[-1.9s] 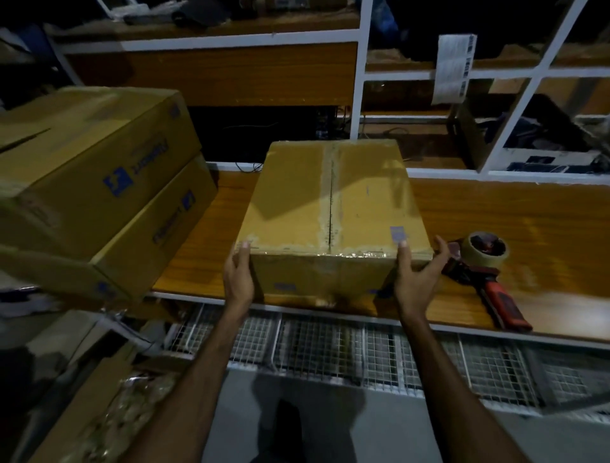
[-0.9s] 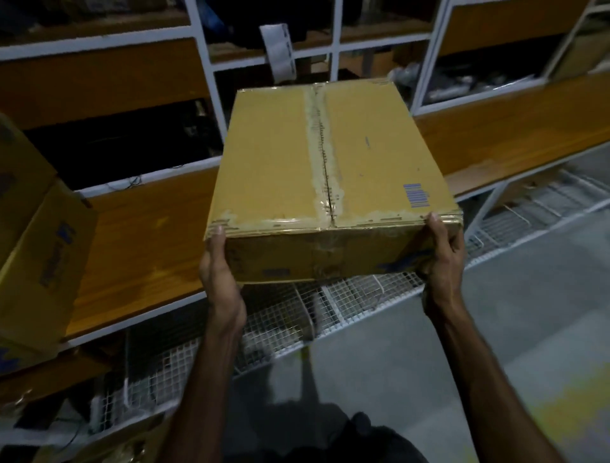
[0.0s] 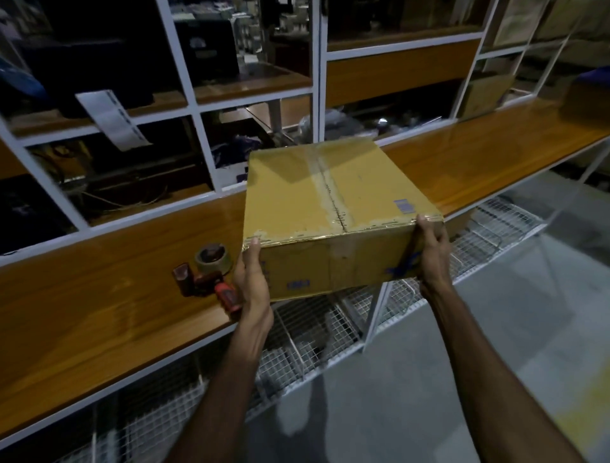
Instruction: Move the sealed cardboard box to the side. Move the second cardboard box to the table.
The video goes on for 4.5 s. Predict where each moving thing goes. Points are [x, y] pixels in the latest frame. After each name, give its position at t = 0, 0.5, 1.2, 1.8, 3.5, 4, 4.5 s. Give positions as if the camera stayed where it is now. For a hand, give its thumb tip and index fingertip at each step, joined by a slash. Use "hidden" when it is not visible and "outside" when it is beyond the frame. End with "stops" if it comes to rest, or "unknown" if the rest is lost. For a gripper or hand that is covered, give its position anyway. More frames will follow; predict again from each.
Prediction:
taped cardboard box: [338, 218] [326, 209] [315, 197] stops
left hand: [256, 240]/[261, 240] [296, 227]/[272, 236] [291, 272]/[284, 270] [5, 460]/[4, 437] unknown
right hand: [419, 216]/[422, 218] [398, 192]/[400, 205] [382, 234]/[393, 232] [137, 363]/[144, 348] outside outside [8, 318]/[51, 311]

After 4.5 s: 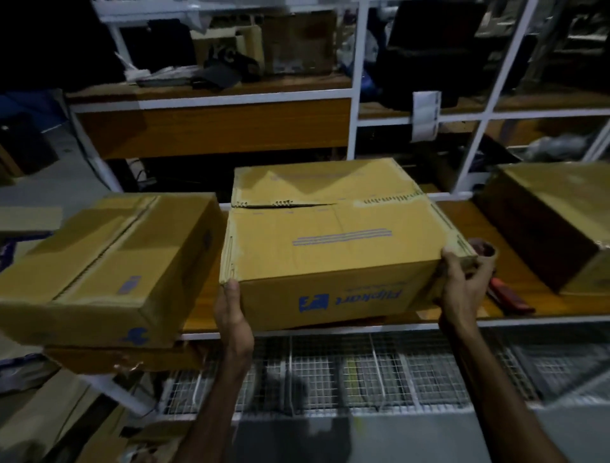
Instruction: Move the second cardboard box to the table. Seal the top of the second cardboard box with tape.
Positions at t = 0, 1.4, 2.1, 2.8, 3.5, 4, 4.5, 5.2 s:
cardboard box with printed flaps: [338, 243] [353, 249] stops
red tape dispenser: [491, 275] [476, 264] [491, 216] [385, 184] [389, 179] [380, 182] [357, 186] [365, 180]
left hand: [230, 275]/[244, 276] [420, 267]/[409, 256] [405, 249]/[402, 244] [345, 187]/[357, 216] [338, 213]/[348, 209] [339, 214]/[341, 216] [313, 220]/[316, 215] [283, 223]/[281, 219]
right hand: [448, 246]/[466, 252] [473, 283]/[483, 269] [482, 239]/[492, 225] [379, 211]/[383, 198] [382, 209]/[385, 193] [375, 209]/[384, 194] [360, 205]/[367, 186] [360, 207]/[368, 183]

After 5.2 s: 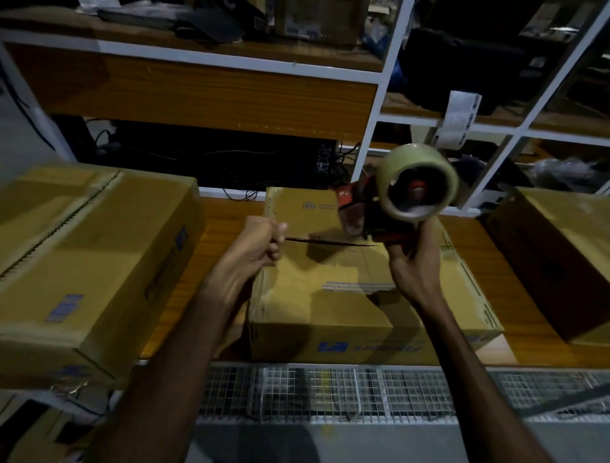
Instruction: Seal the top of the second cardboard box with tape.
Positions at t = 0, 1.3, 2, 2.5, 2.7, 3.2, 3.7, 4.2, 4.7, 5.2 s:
red tape dispenser: [398, 202] [334, 210] [329, 220] [331, 219] [330, 217] [327, 216] [328, 220] [393, 223] [428, 223] [450, 225]
left hand: [283, 239]/[283, 236] [253, 231]/[251, 241] [258, 233]/[257, 241] [266, 238]/[260, 223] [273, 250]/[265, 221] [268, 263]/[267, 224] [271, 254]/[267, 225] [279, 254]/[271, 224] [278, 257]/[271, 225] [339, 262]/[321, 245]
right hand: [387, 236]/[402, 207] [352, 229]/[347, 202] [344, 241]/[337, 215] [344, 239]/[341, 213] [344, 239]/[339, 213] [344, 235]/[341, 220] [358, 240]/[347, 217] [423, 242]/[412, 219] [449, 246]/[444, 223] [467, 248]/[465, 228]

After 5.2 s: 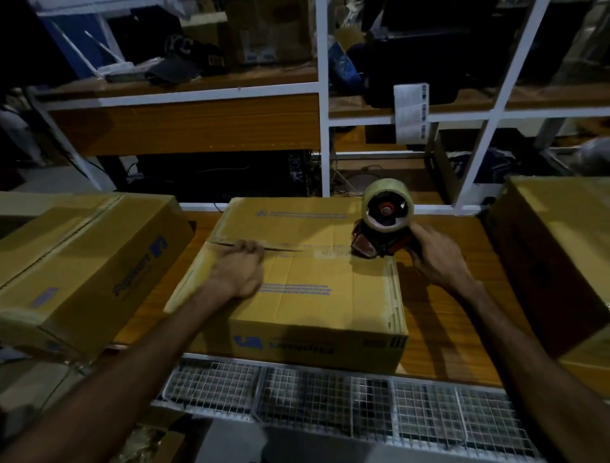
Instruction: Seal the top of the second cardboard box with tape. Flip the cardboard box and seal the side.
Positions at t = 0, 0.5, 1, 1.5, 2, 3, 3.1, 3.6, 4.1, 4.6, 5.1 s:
cardboard box with printed flaps: [295, 282] [295, 282] [279, 268] [275, 262] [276, 258] stops
red tape dispenser: [384, 224] [385, 224] [373, 225] [384, 226] [422, 246] [393, 268] [393, 264] [440, 278] [435, 283] [431, 289] [431, 289]
left hand: [262, 264]/[257, 249] [415, 279]/[350, 249] [384, 280]/[339, 244] [362, 281]/[330, 243] [352, 278]/[324, 240] [351, 279]/[324, 239] [350, 278]/[323, 240] [350, 279]/[325, 238] [352, 282]/[364, 248] [361, 272]/[360, 257] [374, 281]/[369, 245]
right hand: [404, 247]/[401, 226] [404, 247]/[402, 229] [393, 248]/[391, 226] [402, 253]/[402, 231] [444, 279]/[443, 253] [410, 294]/[407, 269] [407, 289]/[406, 267] [438, 301]/[449, 283] [427, 300]/[440, 291] [402, 288]/[416, 275] [377, 245]/[379, 238]

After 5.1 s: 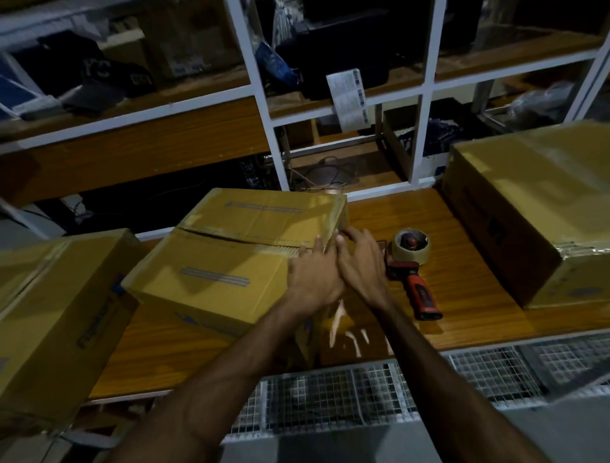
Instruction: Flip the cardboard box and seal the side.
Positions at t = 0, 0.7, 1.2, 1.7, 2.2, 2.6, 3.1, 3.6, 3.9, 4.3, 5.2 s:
cardboard box with printed flaps: [243, 269] [237, 270] [240, 278] [232, 287] [232, 287] [232, 287] [245, 287] [244, 288] [235, 301] [239, 300] [257, 279]
left hand: [346, 272]/[334, 238] [220, 239]/[210, 223] [196, 237]/[182, 242] [175, 251]/[166, 274] [171, 250]/[165, 275] [168, 251]/[162, 275] [197, 277]/[182, 264] [350, 308]/[321, 267] [312, 356]/[305, 298] [212, 373]/[234, 335] [272, 334]/[269, 306]
right hand: [341, 236]/[342, 229] [285, 257]/[315, 237] [250, 255]/[297, 242] [149, 272]/[178, 253] [249, 268]/[275, 251] [288, 256]/[329, 238] [328, 234]/[343, 256] [318, 216]/[325, 215] [319, 234]/[333, 223] [320, 289]/[344, 287] [361, 303]/[357, 284]

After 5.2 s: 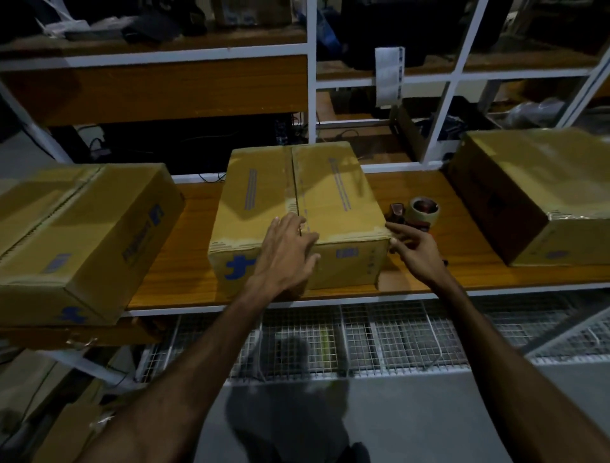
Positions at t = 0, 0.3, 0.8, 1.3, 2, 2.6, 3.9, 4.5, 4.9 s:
red tape dispenser: [417, 218] [417, 220] [415, 220] [423, 193] [420, 160] [386, 149] [284, 192] [283, 207] [284, 211]
left hand: [319, 254]/[316, 233] [370, 244]/[363, 213] [391, 227]/[383, 207] [384, 185]/[381, 203] [370, 174]/[376, 186] [334, 174]/[341, 187] [181, 236]/[178, 245] [197, 259]/[193, 266] [213, 266]/[211, 271]
right hand: [392, 238]/[388, 224] [423, 230]/[420, 226] [412, 237]/[411, 225] [413, 216]/[418, 205] [405, 191]/[410, 176] [374, 184]/[377, 167] [303, 215]/[294, 198] [296, 228]/[284, 212] [300, 229]/[286, 214]

